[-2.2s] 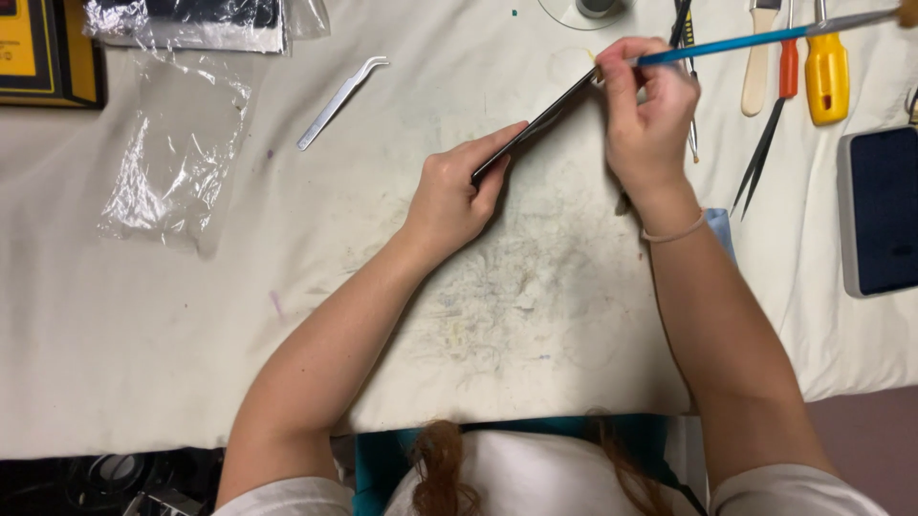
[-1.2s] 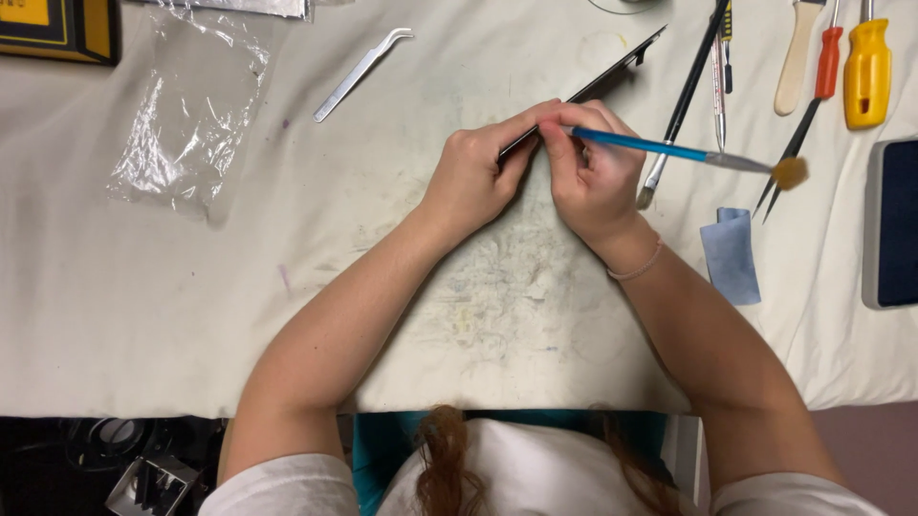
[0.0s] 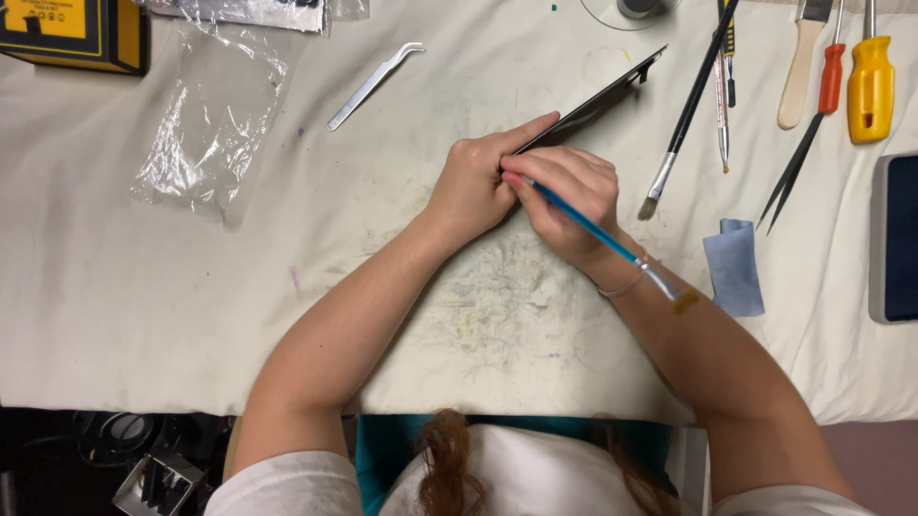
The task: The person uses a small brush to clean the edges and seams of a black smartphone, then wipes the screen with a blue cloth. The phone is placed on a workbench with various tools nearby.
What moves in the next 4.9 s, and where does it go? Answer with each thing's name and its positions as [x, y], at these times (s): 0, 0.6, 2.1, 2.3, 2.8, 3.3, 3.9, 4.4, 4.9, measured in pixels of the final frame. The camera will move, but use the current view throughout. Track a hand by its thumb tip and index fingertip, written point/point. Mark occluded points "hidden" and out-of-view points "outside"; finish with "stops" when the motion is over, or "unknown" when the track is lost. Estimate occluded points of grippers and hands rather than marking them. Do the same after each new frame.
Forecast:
blue-handled brush: [602, 236] [647, 187] [817, 30] [822, 30] [824, 21] [748, 88] [642, 173] [569, 244] [537, 260]
right hand: [507, 168]/[501, 160] [542, 139]/[535, 133] [678, 32]/[667, 40] [691, 24]/[668, 38] [687, 29]/[668, 41] [618, 75]/[611, 84] [537, 132]/[536, 131] [494, 170]/[488, 159] [491, 177]/[485, 163]

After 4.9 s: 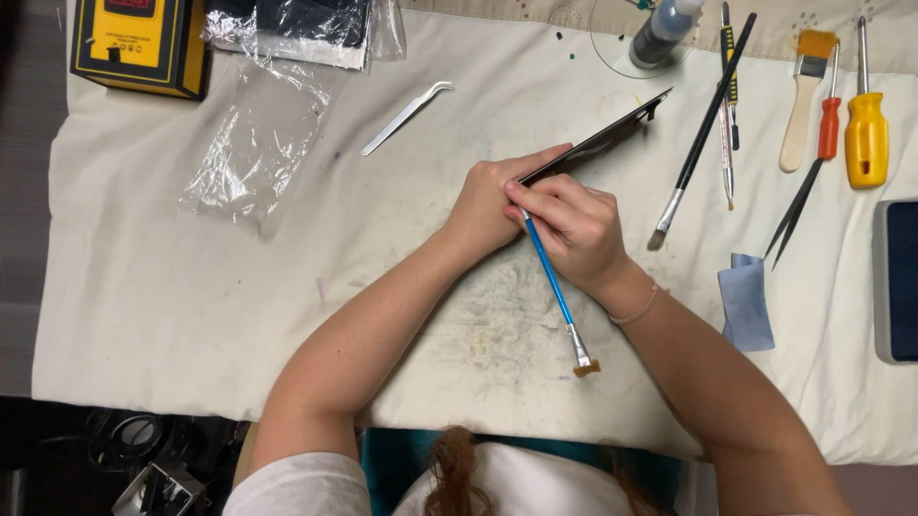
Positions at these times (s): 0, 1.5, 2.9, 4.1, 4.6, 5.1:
blue-handled brush: [552, 280] [728, 166] [816, 90] [586, 247] [535, 277] [539, 276]
right hand: [512, 201]/[507, 188] [647, 105]/[639, 101] [673, 88]/[659, 100] [517, 188]/[514, 182] [506, 198]/[501, 190] [506, 199]/[499, 188]

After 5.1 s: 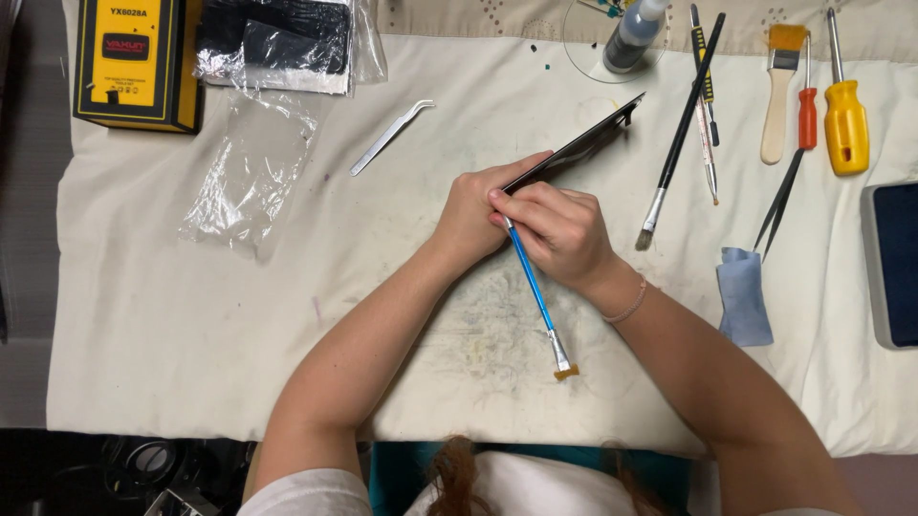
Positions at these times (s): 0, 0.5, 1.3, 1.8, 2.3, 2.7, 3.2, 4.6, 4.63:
blue-handled brush: [534, 282] [580, 247] [661, 188] [738, 126] [768, 95] [767, 101] [700, 146] [543, 271] [542, 273]
left hand: [538, 192]/[549, 157] [527, 192]/[550, 167] [525, 180]/[548, 155] [524, 181]/[546, 156] [526, 180]/[548, 155] [525, 181]/[547, 156] [525, 180]/[545, 156] [520, 190]/[533, 155] [520, 191]/[533, 155]
right hand: [496, 209]/[489, 198] [516, 192]/[513, 185] [585, 132]/[578, 130] [637, 91]/[631, 91] [659, 84]/[645, 84] [657, 85]/[644, 83] [601, 114]/[598, 111] [502, 200]/[493, 190] [502, 201]/[493, 190]

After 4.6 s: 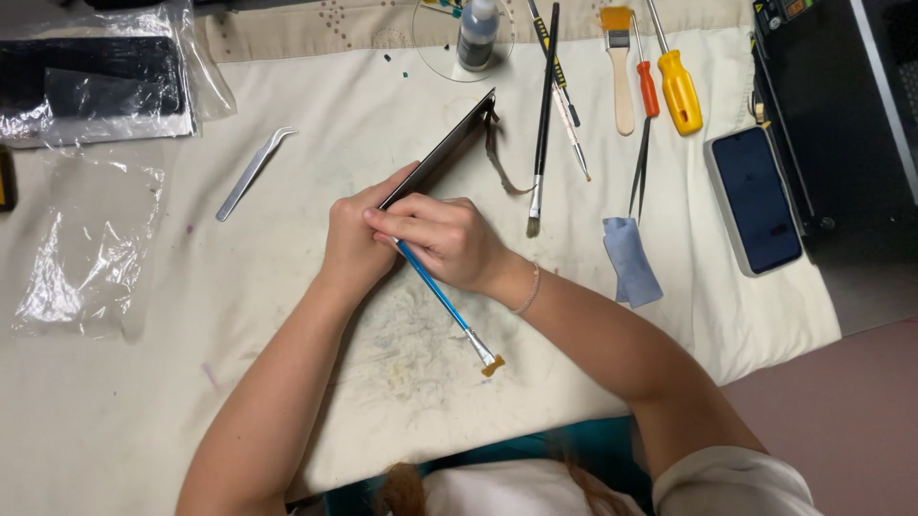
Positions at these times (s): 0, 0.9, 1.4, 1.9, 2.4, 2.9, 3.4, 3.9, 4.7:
blue-handled brush: [438, 291] [482, 222] [497, 206] [551, 139] [593, 72] [605, 48] [569, 76] [492, 202] [437, 289]
right hand: [381, 228]/[368, 219] [401, 192]/[392, 186] [419, 170]/[411, 170] [468, 116]/[462, 114] [496, 82]/[486, 89] [506, 76]/[493, 85] [472, 109]/[474, 129] [395, 191]/[391, 189] [373, 229]/[362, 222]

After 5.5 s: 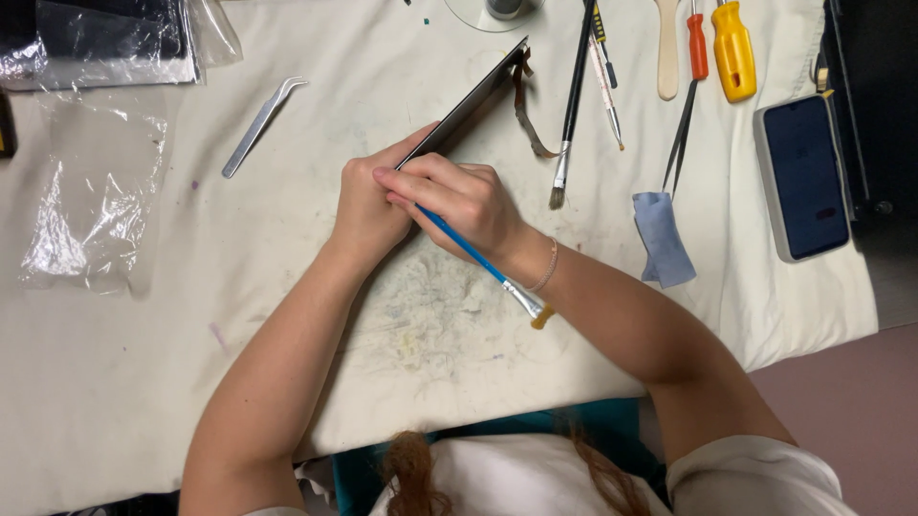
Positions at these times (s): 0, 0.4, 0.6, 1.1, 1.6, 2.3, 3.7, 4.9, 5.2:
black smartphone screen panel: [463, 107] [466, 107] [462, 112] [460, 102] [464, 106] [450, 120] [447, 120] [394, 88] [439, 90]
blue-handled brush: [469, 249] [476, 239] [487, 225] [515, 185] [524, 187] [547, 147] [599, 84] [567, 114] [678, 34]
left hand: [424, 172]/[432, 139] [418, 170]/[432, 140] [416, 166]/[432, 138] [421, 160]/[434, 138] [417, 165]/[434, 131] [417, 165]/[434, 135] [413, 165]/[433, 133] [391, 97]/[394, 41] [454, 142]/[484, 27]
right hand: [393, 190]/[378, 178] [400, 183]/[386, 176] [409, 173]/[395, 166] [431, 135]/[414, 131] [444, 135]/[430, 124] [469, 99]/[460, 88] [515, 48]/[502, 50] [467, 91]/[469, 78] [503, 41]/[495, 33]

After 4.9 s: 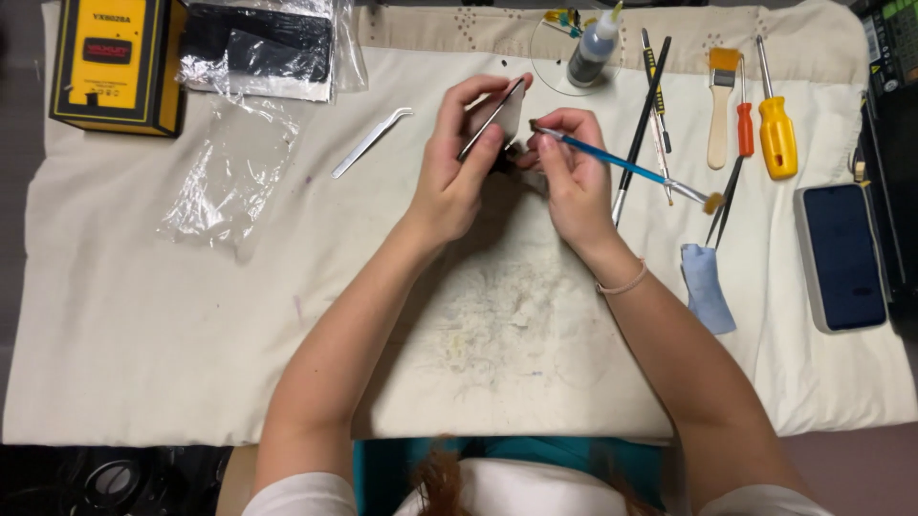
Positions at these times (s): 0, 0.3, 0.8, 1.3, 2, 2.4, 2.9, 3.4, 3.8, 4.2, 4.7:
black smartphone screen panel: [496, 120] [528, 127] [531, 126] [537, 123] [546, 119] [529, 142] [528, 141] [544, 129] [542, 135] [534, 144] [546, 141]
blue-handled brush: [622, 163] [721, 107] [680, 159] [632, 216] [646, 166] [684, 129] [700, 131] [744, 81] [741, 100] [703, 153] [653, 215]
left hand: [494, 126]/[503, 88] [532, 167]/[571, 86] [536, 138]/[564, 78] [536, 158]/[566, 83] [556, 163]/[572, 75] [548, 143]/[580, 83] [544, 135]/[574, 82] [545, 143]/[571, 90] [545, 140]/[574, 82] [546, 142]/[578, 82] [554, 155]/[578, 95]
right hand: [543, 136]/[545, 127] [583, 98]/[578, 92] [546, 129]/[540, 120] [517, 158]/[511, 152] [511, 156]/[505, 146] [537, 132]/[532, 128] [555, 112]/[552, 112] [594, 87]/[584, 87] [588, 91]/[585, 88] [552, 125]/[547, 121] [518, 168]/[515, 157]

